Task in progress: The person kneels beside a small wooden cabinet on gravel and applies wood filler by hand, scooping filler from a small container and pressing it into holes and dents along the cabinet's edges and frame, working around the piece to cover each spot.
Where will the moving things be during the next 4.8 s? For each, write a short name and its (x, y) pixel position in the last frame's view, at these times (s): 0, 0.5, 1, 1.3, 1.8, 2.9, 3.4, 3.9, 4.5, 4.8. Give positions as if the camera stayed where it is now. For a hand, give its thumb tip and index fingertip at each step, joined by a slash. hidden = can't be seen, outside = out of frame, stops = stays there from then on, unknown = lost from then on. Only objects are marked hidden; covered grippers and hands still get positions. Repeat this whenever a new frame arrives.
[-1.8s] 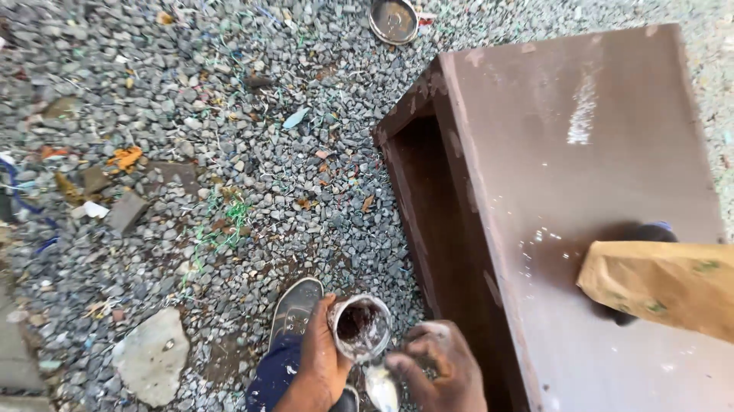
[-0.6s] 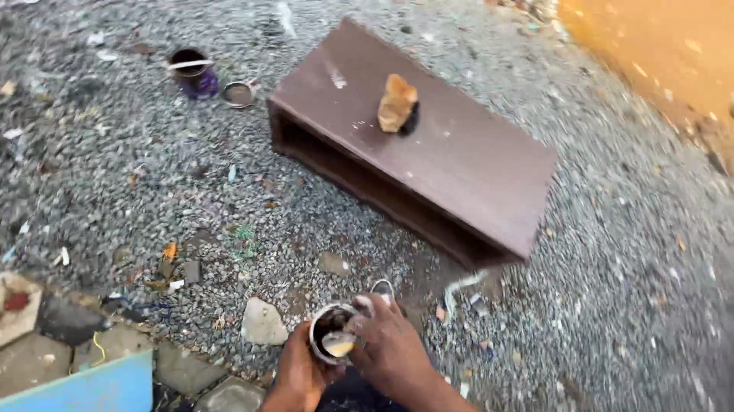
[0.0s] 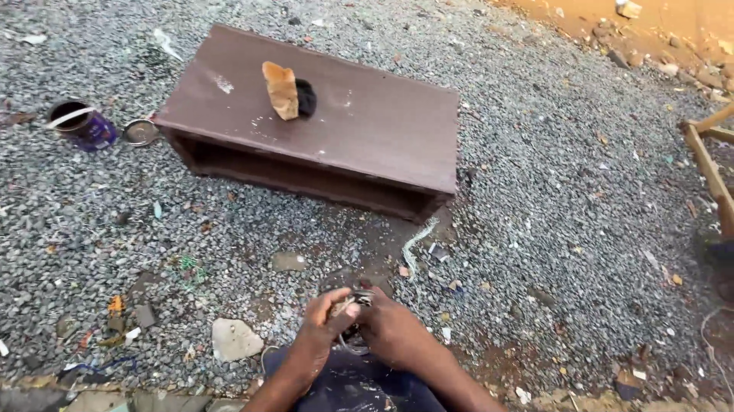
small clear plastic container of brown filler: (349, 318) (454, 321) (460, 332) (463, 339) (453, 338) (441, 326) (442, 341) (453, 348) (453, 346) (470, 340)
metal spoon: (360, 296) (473, 311) (483, 322) (484, 344) (485, 317) (415, 351) (463, 358) (480, 352) (472, 324) (472, 304)
left hand: (355, 309)/(357, 295) (475, 314)/(459, 310) (481, 329)/(464, 331) (481, 340)/(466, 337) (437, 308)/(442, 314) (425, 295)/(436, 306) (424, 307)/(436, 321) (432, 322)/(442, 335) (436, 321)/(443, 336) (458, 320)/(462, 322)
right hand: (364, 327)/(354, 321) (455, 341)/(447, 334) (465, 355)/(453, 345) (456, 369)/(455, 376) (461, 345)/(451, 355) (470, 335)/(459, 314) (464, 360)/(457, 349) (472, 368)/(463, 374) (466, 354)/(464, 355) (473, 339)/(472, 353)

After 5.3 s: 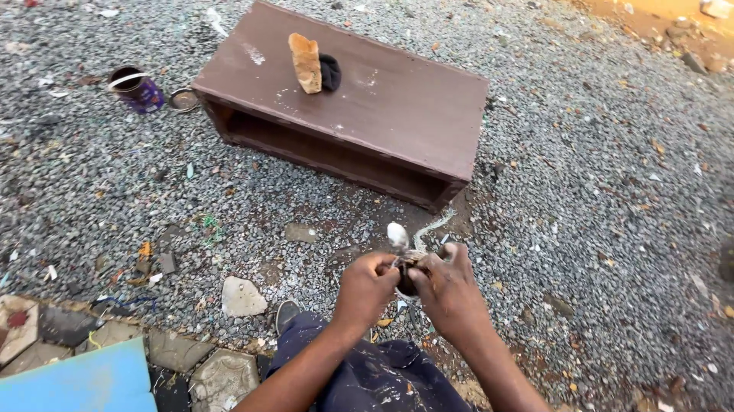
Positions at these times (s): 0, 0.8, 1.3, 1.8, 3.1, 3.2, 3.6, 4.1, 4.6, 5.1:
small clear plastic container of brown filler: (407, 275) (358, 139) (380, 85) (404, 77) (421, 138) (418, 138) (401, 141) (400, 132) (392, 126) (386, 124)
metal spoon: (399, 244) (363, 118) (387, 73) (410, 71) (426, 134) (422, 135) (403, 136) (402, 127) (394, 120) (388, 119)
left hand: (394, 271)/(398, 264) (349, 133)/(352, 136) (369, 83)/(371, 87) (395, 73)/(393, 76) (415, 134)/(414, 132) (412, 134)/(411, 133) (395, 136)/(393, 134) (394, 128)/(391, 127) (386, 123)/(384, 120) (379, 120)/(378, 118)
right hand: (415, 271)/(422, 276) (357, 135)/(365, 137) (380, 82)/(383, 87) (419, 60)/(417, 69) (461, 162)/(463, 164) (464, 164)/(464, 165) (470, 169)/(470, 170) (452, 169)/(455, 172) (429, 163)/(428, 163) (434, 149)/(434, 157)

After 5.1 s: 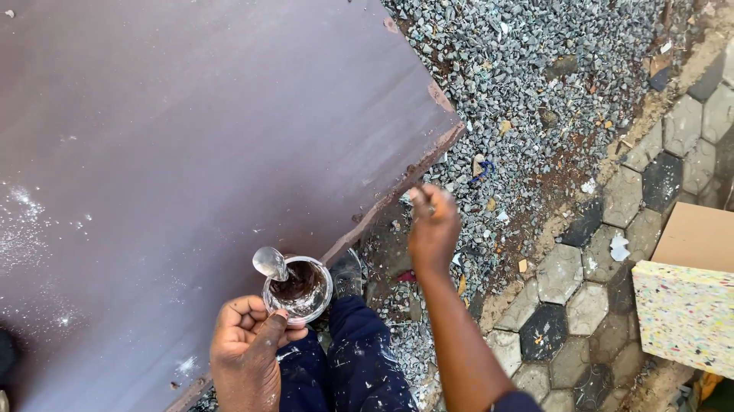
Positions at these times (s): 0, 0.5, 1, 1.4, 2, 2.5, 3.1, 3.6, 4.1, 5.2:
small clear plastic container of brown filler: (297, 288) (269, 321) (244, 349) (235, 354) (199, 372) (171, 403) outside outside outside outside
metal spoon: (276, 267) (248, 299) (222, 327) (212, 333) (172, 352) (137, 391) outside outside outside outside
left hand: (280, 309)/(269, 309) (251, 345)/(239, 344) (226, 373)/(215, 375) (218, 379)/(205, 380) (183, 399)/(170, 398) outside outside outside outside outside
right hand: (415, 189)/(419, 190) (397, 194)/(400, 194) (353, 231)/(353, 223) (365, 235)/(364, 232) (326, 268)/(332, 268) (262, 335)/(262, 324) outside/(266, 403) outside outside outside

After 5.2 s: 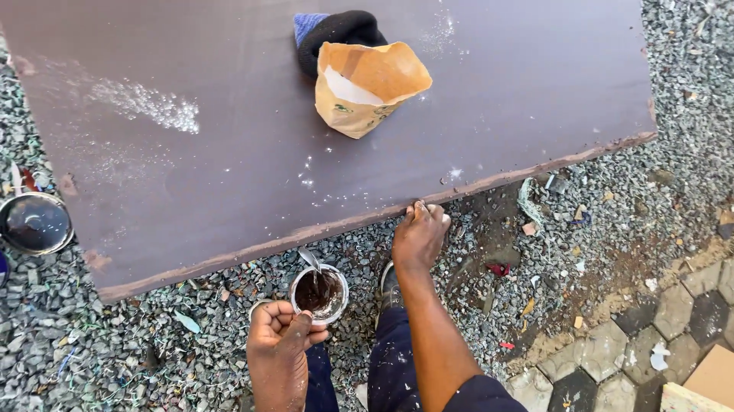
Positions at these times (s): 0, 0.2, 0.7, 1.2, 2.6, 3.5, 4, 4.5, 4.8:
small clear plastic container of brown filler: (319, 293) (311, 298) (231, 336) (173, 381) (280, 318) (305, 278) (292, 319) (263, 403) (219, 401)
metal spoon: (313, 265) (303, 271) (219, 312) (155, 356) (254, 310) (282, 273) (272, 319) (239, 404) (198, 397)
left hand: (306, 312)/(297, 309) (298, 317)/(288, 315) (220, 359)/(214, 359) (161, 407)/(161, 404) (291, 333)/(286, 337) (315, 290)/(312, 295) (305, 332)/(304, 336) outside (230, 411)/(227, 411)
right hand: (411, 206)/(412, 217) (389, 217)/(391, 228) (288, 273)/(287, 264) (226, 286)/(227, 284) (260, 239)/(241, 256) (300, 241)/(305, 220) (339, 234)/(344, 199) (231, 402)/(258, 388) (204, 387)/(201, 379)

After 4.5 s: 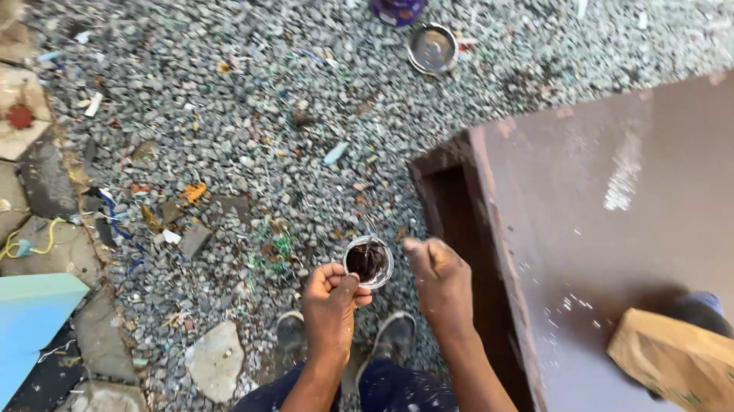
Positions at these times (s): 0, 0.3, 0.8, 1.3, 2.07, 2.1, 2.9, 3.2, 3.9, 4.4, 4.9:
small clear plastic container of brown filler: (367, 262) (334, 205) (345, 175) (326, 176) (331, 177) (330, 178) (331, 169) (337, 169) (347, 219) outside outside
metal spoon: (368, 237) (345, 185) (363, 148) (337, 149) (348, 148) (347, 148) (345, 149) (352, 149) (371, 193) (378, 371) outside
left hand: (353, 276)/(346, 273) (323, 216)/(320, 212) (308, 170)/(313, 181) (306, 163)/(323, 168) (311, 162)/(324, 164) (312, 163)/(324, 165) (309, 169)/(321, 170) (310, 169)/(323, 171) (325, 199)/(340, 203) (321, 352)/(337, 373) outside
right hand: (411, 243)/(433, 274) (358, 193)/(358, 187) (354, 177)/(353, 168) (326, 173)/(329, 169) (334, 179)/(335, 171) (335, 179)/(336, 171) (343, 171)/(354, 172) (346, 174)/(353, 170) (346, 224)/(364, 224) outside/(380, 407) unknown

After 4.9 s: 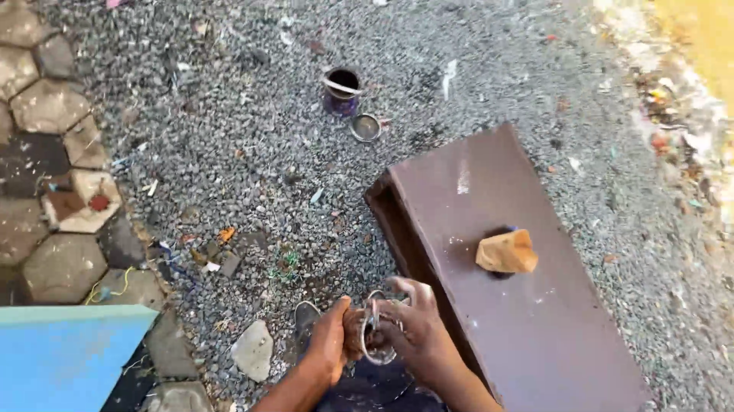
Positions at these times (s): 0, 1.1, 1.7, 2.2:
small clear plastic container of brown filler: (373, 332) outside outside outside
metal spoon: (374, 314) outside outside outside
left hand: (345, 298)/(360, 314) outside outside outside
right hand: (382, 323)/(372, 305) outside outside outside

